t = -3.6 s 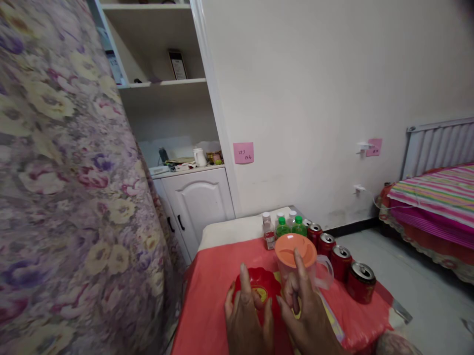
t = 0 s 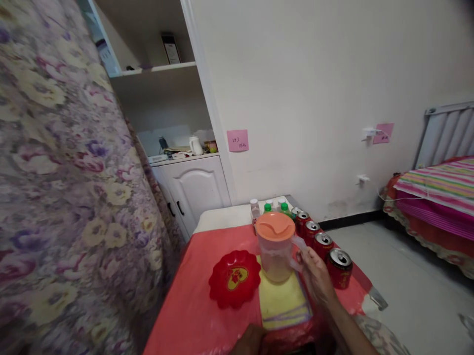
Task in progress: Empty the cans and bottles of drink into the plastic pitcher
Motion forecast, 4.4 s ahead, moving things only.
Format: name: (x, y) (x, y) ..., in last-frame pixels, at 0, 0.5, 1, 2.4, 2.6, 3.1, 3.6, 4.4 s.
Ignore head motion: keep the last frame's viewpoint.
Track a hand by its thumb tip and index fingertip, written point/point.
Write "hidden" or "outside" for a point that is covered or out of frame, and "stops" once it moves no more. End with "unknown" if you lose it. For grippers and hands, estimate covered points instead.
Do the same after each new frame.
orange pitcher lid: (275, 227) (271, 233) (272, 234) (276, 233) (276, 233) (274, 233) (276, 231) (209, 271)
right hand: (303, 251)/(301, 255) (296, 260)/(294, 263) (297, 263)/(293, 262) (294, 254)/(286, 257) (294, 255)/(286, 258) (292, 255)/(285, 260) (294, 254)/(285, 258) (293, 262)/(291, 256)

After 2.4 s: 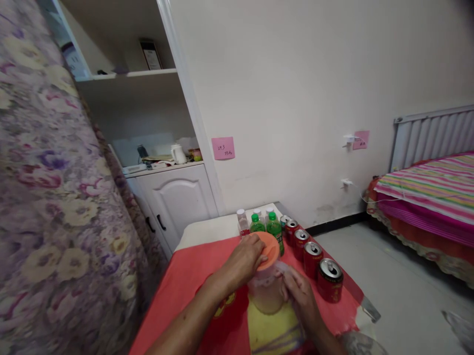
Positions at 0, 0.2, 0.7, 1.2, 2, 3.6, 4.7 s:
clear plastic pitcher: (266, 284) (265, 283) (264, 284) (265, 282) (265, 277) (263, 273) (263, 273)
orange pitcher lid: (264, 249) (263, 250) (262, 250) (263, 247) (189, 301) (210, 307) (210, 307)
left hand: (269, 255)/(265, 258) (268, 254)/(265, 257) (264, 254)/(263, 255) (267, 253)/(263, 257) (190, 287)/(195, 283) (175, 322)/(178, 315) unknown
right hand: (284, 273)/(276, 276) (283, 274)/(275, 277) (281, 274)/(274, 280) (283, 273)/(275, 277) (283, 283)/(280, 274) (360, 278)/(365, 265) (324, 291)/(334, 270)

